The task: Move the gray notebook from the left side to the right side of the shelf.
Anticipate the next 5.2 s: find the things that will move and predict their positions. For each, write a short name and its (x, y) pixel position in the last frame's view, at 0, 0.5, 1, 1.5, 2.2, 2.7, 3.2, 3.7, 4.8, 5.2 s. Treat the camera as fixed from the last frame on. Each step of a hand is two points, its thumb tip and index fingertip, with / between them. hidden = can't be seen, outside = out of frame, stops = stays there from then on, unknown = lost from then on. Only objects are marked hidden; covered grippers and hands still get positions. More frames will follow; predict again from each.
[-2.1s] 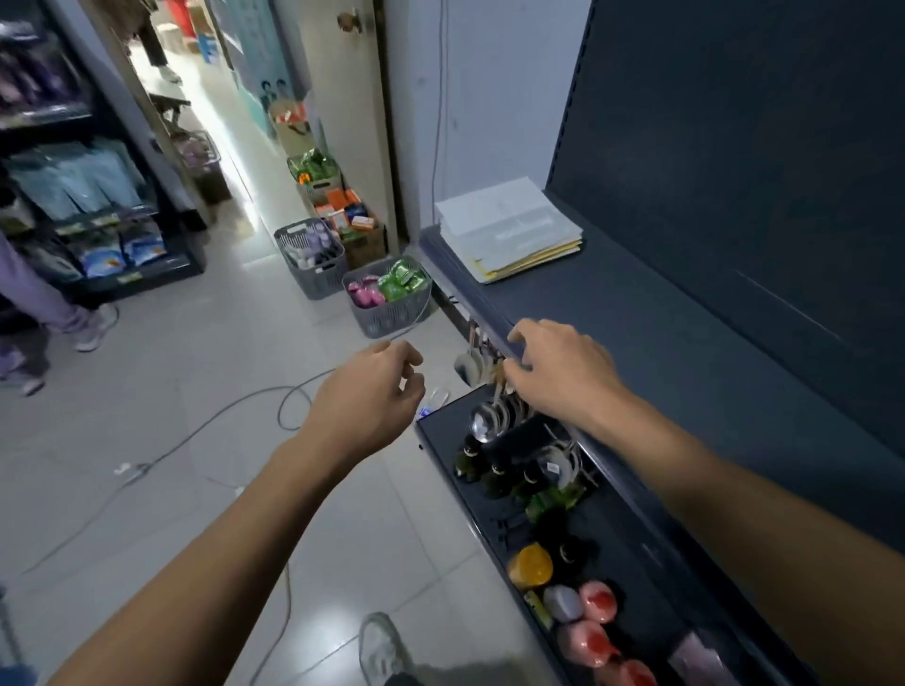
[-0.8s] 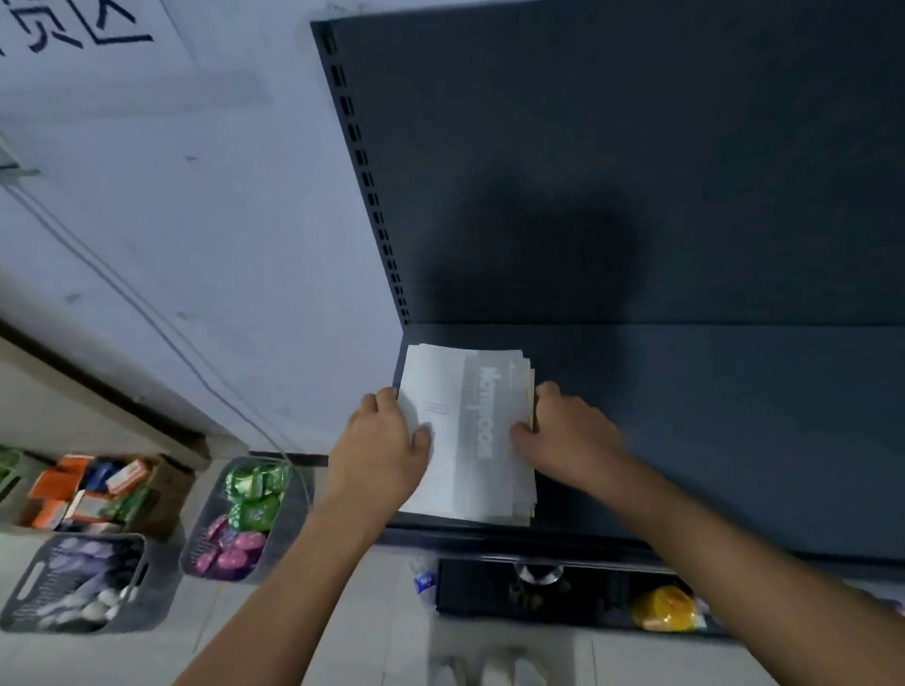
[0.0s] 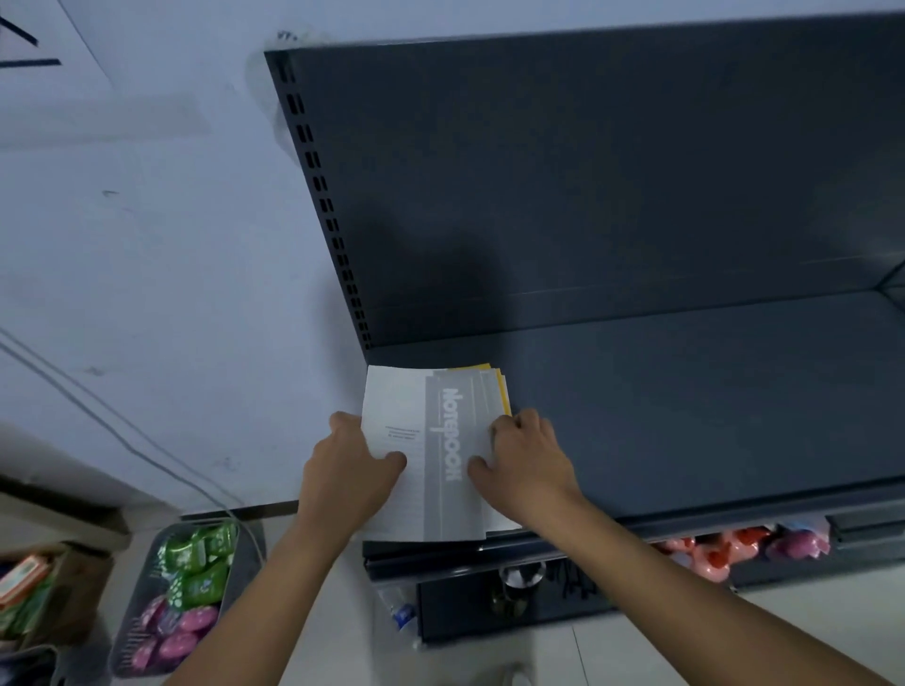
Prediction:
gray-striped notebook bunch: (430, 453) (421, 460) (411, 460) (445, 429) (717, 446) outside outside outside outside outside
left hand: (396, 449)/(364, 428) (394, 450)/(370, 454) (388, 450)/(361, 469) (407, 410)/(398, 388) (685, 404)/(660, 363) outside outside outside outside outside
right hand: (475, 446)/(495, 435) (473, 453)/(499, 444) (457, 457)/(480, 433) (478, 403)/(504, 393) (751, 447)/(786, 425) outside outside outside outside outside

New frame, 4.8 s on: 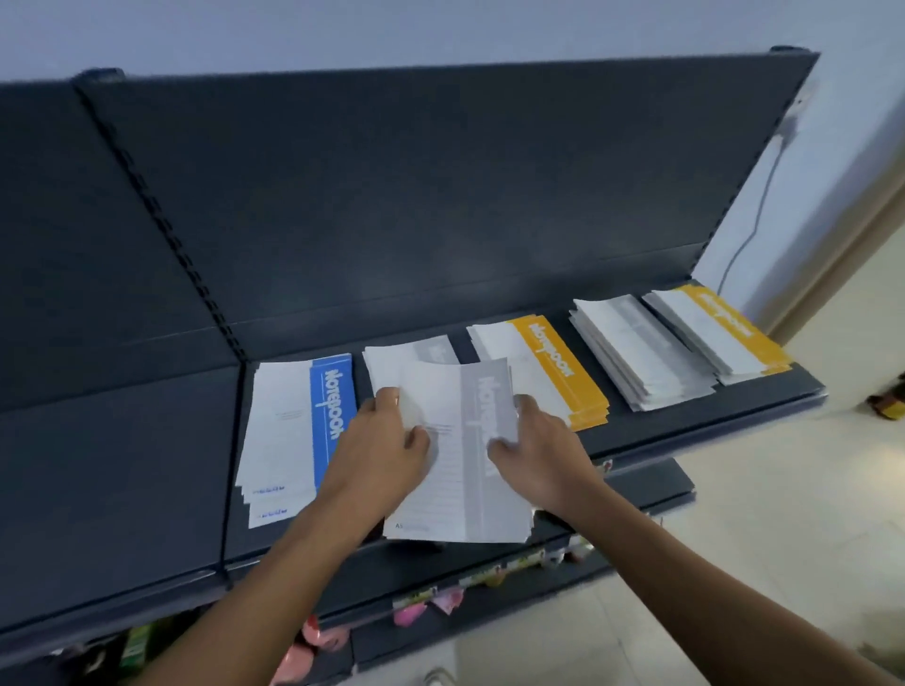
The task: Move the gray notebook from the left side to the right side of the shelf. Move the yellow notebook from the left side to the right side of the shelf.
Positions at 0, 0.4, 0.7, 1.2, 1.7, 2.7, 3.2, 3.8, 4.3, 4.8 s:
gray-striped notebook bunch: (460, 450) (436, 401) (429, 398) (426, 402) (422, 393) stops
left hand: (417, 421)/(398, 387) (396, 377)/(372, 359) (393, 378)/(369, 365) (390, 378)/(366, 361) (302, 419)/(268, 399) outside outside outside outside outside
right hand: (496, 433)/(507, 407) (463, 382)/(470, 358) (456, 377)/(462, 356) (455, 367)/(457, 347) (356, 392)/(351, 372) outside outside outside outside outside

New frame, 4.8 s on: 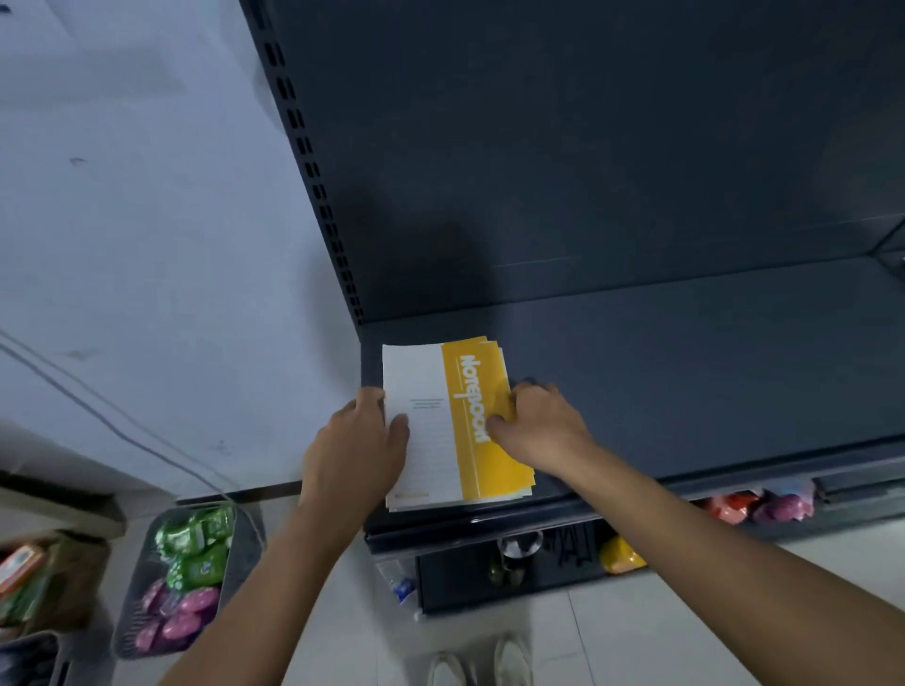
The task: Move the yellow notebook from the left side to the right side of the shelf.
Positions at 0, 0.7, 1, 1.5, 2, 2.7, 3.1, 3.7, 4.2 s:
yellow-striped notebook bunch: (447, 421) (420, 430) (407, 428) (430, 414) (556, 411) outside outside outside outside
left hand: (395, 410)/(382, 406) (380, 417)/(366, 440) (358, 415)/(342, 421) (387, 390)/(379, 392) (524, 368)/(511, 324) outside outside outside outside
right hand: (489, 412)/(509, 409) (474, 426)/(483, 419) (469, 421)/(482, 418) (463, 403)/(463, 401) (603, 405)/(622, 410) outside outside outside outside

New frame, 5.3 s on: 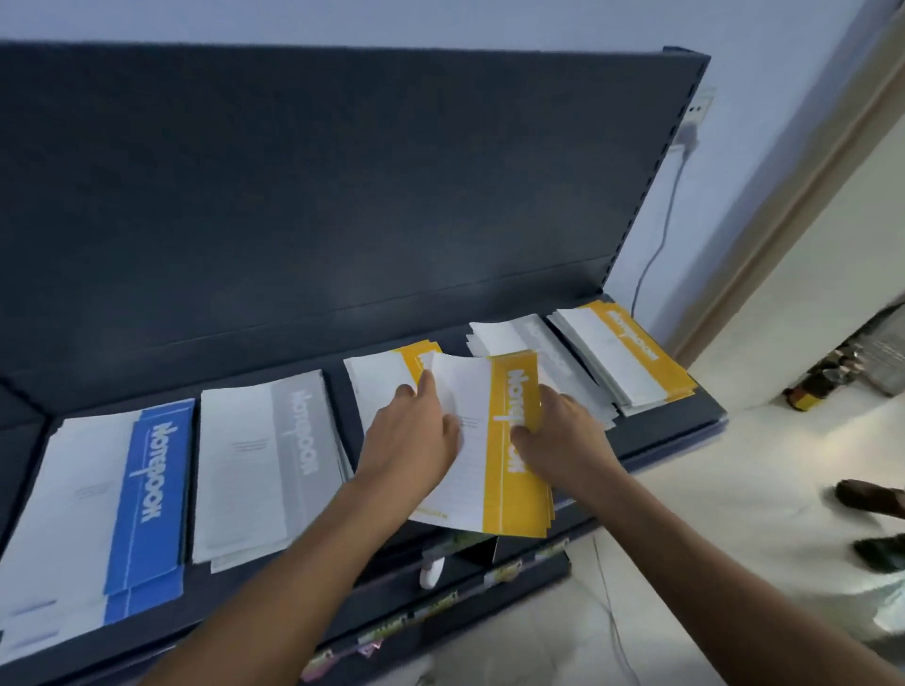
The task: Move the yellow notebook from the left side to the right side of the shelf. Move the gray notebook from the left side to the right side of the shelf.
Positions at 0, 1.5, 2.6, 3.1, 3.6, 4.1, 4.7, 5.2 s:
yellow-striped notebook bunch: (484, 441) (415, 412) stops
left hand: (448, 405)/(429, 372) (322, 439)/(279, 403) outside unknown
right hand: (522, 421)/(525, 412) (357, 398)/(356, 372) outside unknown

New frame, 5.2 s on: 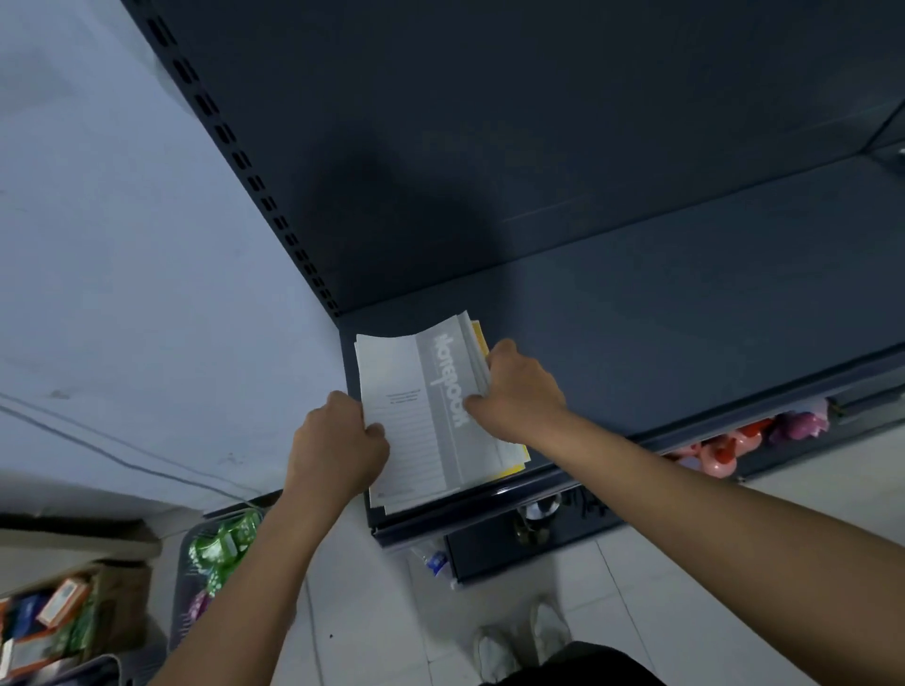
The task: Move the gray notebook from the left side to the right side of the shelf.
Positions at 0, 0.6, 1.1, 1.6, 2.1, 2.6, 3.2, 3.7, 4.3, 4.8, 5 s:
gray-striped notebook bunch: (427, 413) (428, 423) (416, 430) (415, 422) (564, 408) (868, 373) outside outside outside outside outside
left hand: (367, 421)/(353, 423) (384, 410)/(368, 422) (361, 421)/(355, 429) (360, 406)/(335, 391) (519, 371)/(500, 338) (838, 322)/(807, 299) outside outside outside outside outside
right hand: (473, 396)/(491, 370) (489, 401)/(490, 391) (453, 413)/(447, 402) (458, 403)/(443, 371) (598, 382)/(621, 365) outside outside outside outside outside outside

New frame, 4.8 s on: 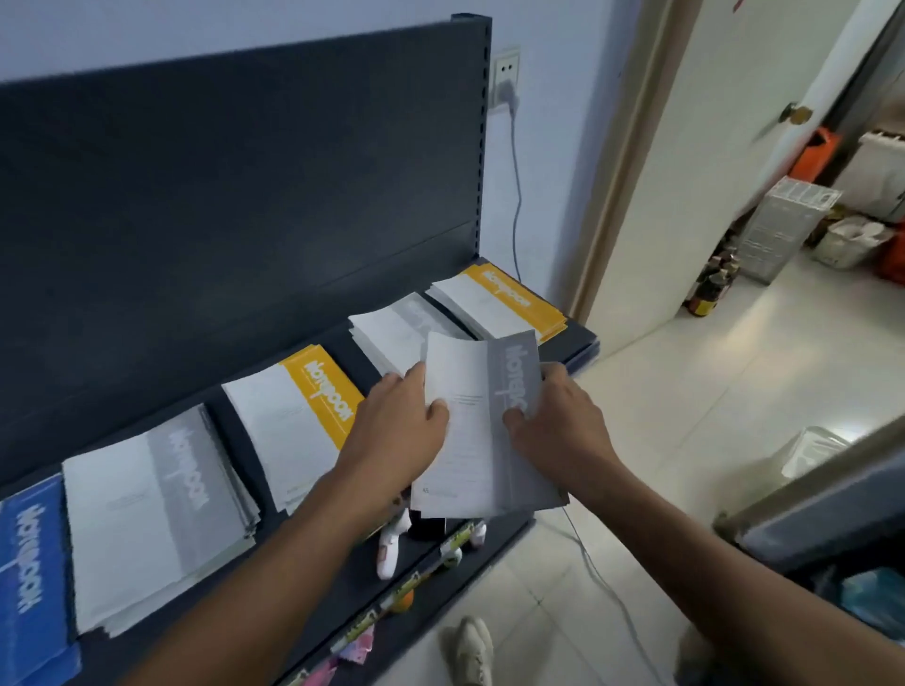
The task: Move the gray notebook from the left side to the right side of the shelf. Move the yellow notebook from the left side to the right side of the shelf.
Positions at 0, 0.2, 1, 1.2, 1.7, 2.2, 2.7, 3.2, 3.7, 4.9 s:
gray-striped notebook bunch: (482, 424) (470, 374) (419, 350) (418, 353) (421, 346) (421, 346) (421, 346) hidden hidden hidden
left hand: (436, 393)/(428, 404) (427, 344)/(421, 336) (381, 342)/(355, 337) (383, 348)/(358, 344) (379, 348)/(350, 342) (271, 400)/(253, 400) outside unknown
right hand: (514, 402)/(532, 380) (496, 355)/(511, 337) (429, 334)/(431, 314) (429, 340)/(427, 311) (427, 342)/(422, 319) (324, 369)/(313, 350) outside unknown

